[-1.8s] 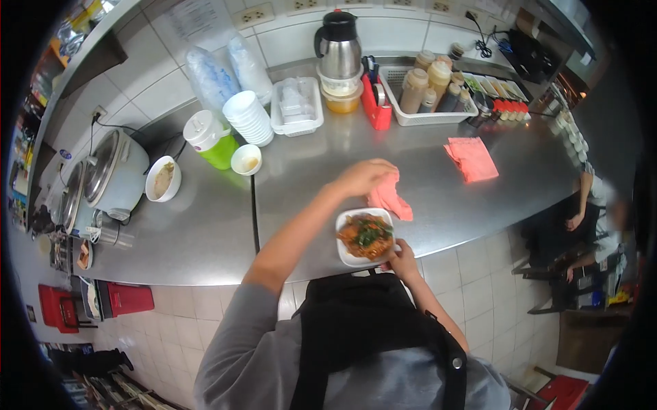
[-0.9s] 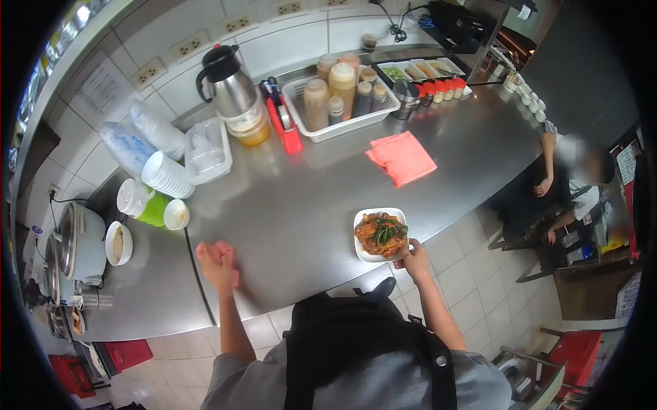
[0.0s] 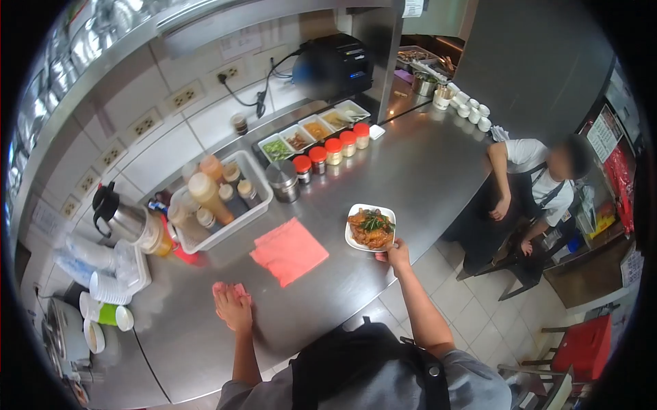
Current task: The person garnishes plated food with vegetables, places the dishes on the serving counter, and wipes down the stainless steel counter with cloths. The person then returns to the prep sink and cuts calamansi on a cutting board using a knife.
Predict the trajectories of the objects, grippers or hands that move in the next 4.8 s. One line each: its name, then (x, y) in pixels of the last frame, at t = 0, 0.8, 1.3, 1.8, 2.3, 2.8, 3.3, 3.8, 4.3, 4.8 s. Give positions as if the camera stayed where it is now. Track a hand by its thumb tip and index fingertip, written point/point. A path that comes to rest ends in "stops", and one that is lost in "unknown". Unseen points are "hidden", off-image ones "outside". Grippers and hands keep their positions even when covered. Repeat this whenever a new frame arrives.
white square plate of garnished food: (371, 228) (422, 141) (398, 96) (394, 92) stops
pink cleaning cloth: (234, 298) (276, 284) (292, 286) (285, 293) (288, 291) (284, 287) (310, 270) (290, 295) stops
pink cleaning cloth: (289, 251) (289, 251) (289, 251) (289, 251) (289, 251) (289, 251) (305, 231) (339, 252) (343, 256) (432, 157)
left hand: (240, 294)/(231, 283) (292, 258)/(274, 264) (299, 256)/(281, 267) (292, 265)/(276, 275) (292, 262)/(278, 275) (297, 264)/(279, 271) (325, 253)/(305, 254) (297, 288)/(277, 285) (303, 291)/(284, 288) (331, 329)/(319, 327)
right hand: (387, 239)/(391, 236) (433, 152)/(434, 153) (406, 103)/(403, 105) (404, 90)/(404, 89) (409, 85)/(410, 86) (403, 103)/(405, 101) (337, 221)/(322, 214) (352, 269)/(335, 260) (334, 253)/(322, 247) (416, 145)/(424, 140)

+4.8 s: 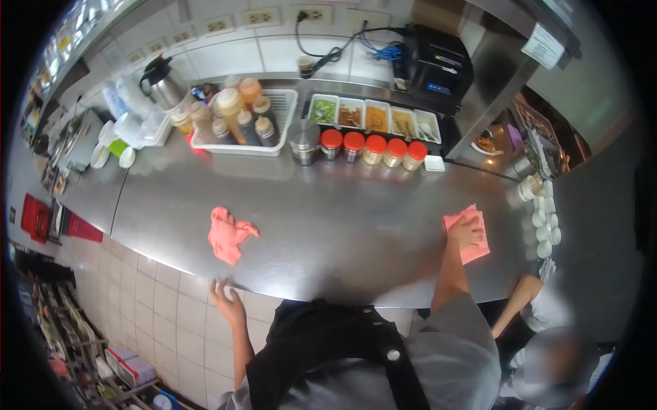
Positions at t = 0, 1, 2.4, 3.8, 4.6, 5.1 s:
pink cleaning cloth: (229, 235) (237, 228) (285, 267) (276, 265) (260, 223) (272, 234)
pink cleaning cloth: (466, 234) (463, 217) (343, 227) stops
left hand: (232, 287)/(225, 277) (243, 227)/(229, 214) (253, 267)/(250, 254) (255, 260)/(261, 255) (226, 255)/(231, 241) (294, 238)/(293, 220)
right hand: (461, 210)/(473, 212) (458, 210)/(471, 200) (318, 253)/(312, 234) (284, 266)/(280, 267) (295, 241)/(287, 231) (322, 238)/(319, 218)

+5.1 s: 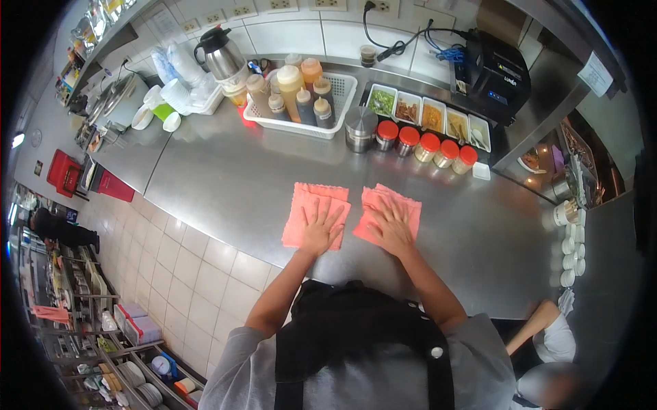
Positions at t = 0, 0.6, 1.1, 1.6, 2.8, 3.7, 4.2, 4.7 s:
pink cleaning cloth: (316, 215) (256, 215) (244, 224) (233, 233) (192, 186) (172, 184) (155, 148) (139, 170)
pink cleaning cloth: (388, 216) (425, 211) (337, 218) (307, 245) (255, 159) (263, 158) stops
left hand: (338, 222)/(340, 204) (280, 212)/(272, 195) unknown
right hand: (367, 226)/(368, 206) (405, 217)/(411, 195) (315, 239)/(321, 211) (292, 260)/(287, 236) (242, 164)/(243, 146) (245, 157)/(252, 141) stops

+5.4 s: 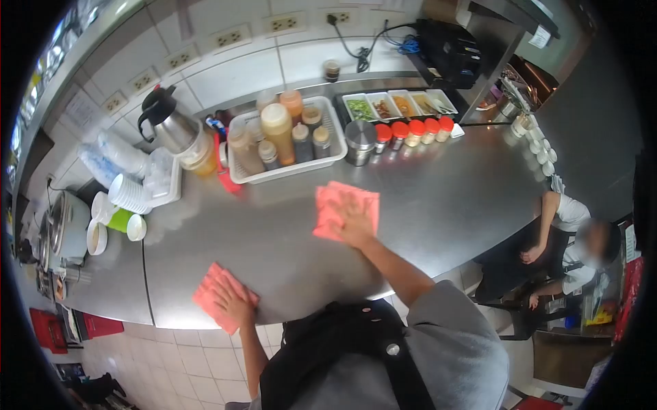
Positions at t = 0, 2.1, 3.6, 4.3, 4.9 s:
pink cleaning cloth: (225, 297) (254, 273) stops
pink cleaning cloth: (347, 212) hidden (335, 249) (322, 250) (369, 233)

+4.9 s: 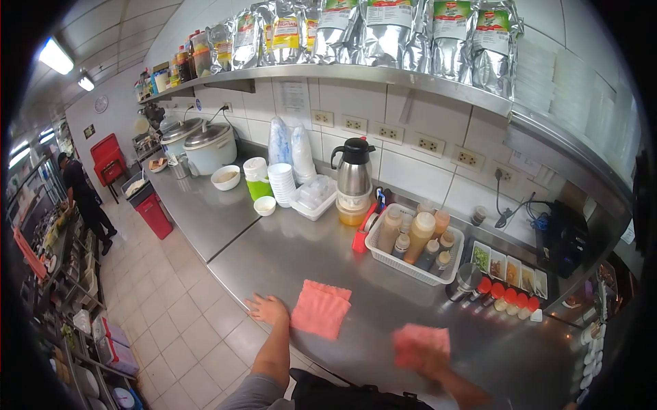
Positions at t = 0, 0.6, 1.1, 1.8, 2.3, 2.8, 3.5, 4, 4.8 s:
pink cleaning cloth: (422, 347) (369, 346) (372, 345) (393, 293) (333, 261) (385, 287) (423, 319) (491, 358) (483, 382)
left hand: (267, 295)/(251, 292) (268, 295)/(252, 291) (268, 295)/(252, 291) (269, 296)/(254, 290) (271, 294)/(255, 290) (270, 293)/(253, 290) (272, 293)/(256, 289) (270, 293)/(255, 289) (285, 294)/(270, 283)
right hand: (404, 362)/(407, 345) (377, 334)/(369, 323) (373, 337)/(372, 326) (381, 291)/(389, 277) (318, 261)/(324, 247) (370, 288)/(375, 272) (417, 320)/(428, 304) (483, 345)/(499, 343) (466, 381)/(483, 368)

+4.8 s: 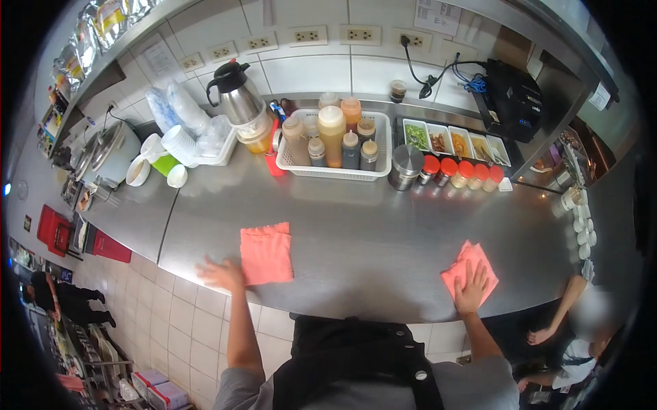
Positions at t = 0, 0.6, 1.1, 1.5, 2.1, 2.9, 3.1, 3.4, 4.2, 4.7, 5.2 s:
pink cleaning cloth: (266, 254) (333, 264) (220, 253) (312, 283) (313, 284) (315, 286) (339, 297) (384, 297) (409, 277) stops
pink cleaning cloth: (470, 274) (434, 256) (445, 254) (403, 254) (374, 272) (477, 293) (440, 297) (462, 285) (526, 211) (530, 225) (459, 238)
left hand: (226, 256)/(208, 252) (349, 271)/(348, 250) (236, 238)/(219, 231) (335, 287)/(325, 265) (301, 264)/(306, 251) (345, 289)/(341, 269) (369, 302)/(367, 283) (415, 303)/(418, 284) (438, 270)/(430, 254) (435, 270)/(428, 253) (434, 276)/(428, 256)
right hand: (451, 277)/(464, 259) (419, 260)/(432, 239) (434, 257)/(441, 238) (387, 262)/(395, 239) (381, 242)/(364, 240) (467, 289)/(481, 275) (425, 298)/(436, 279) (446, 292)/(453, 272) (514, 212)/(520, 198) (518, 227)/(526, 213) (442, 254)/(443, 233)

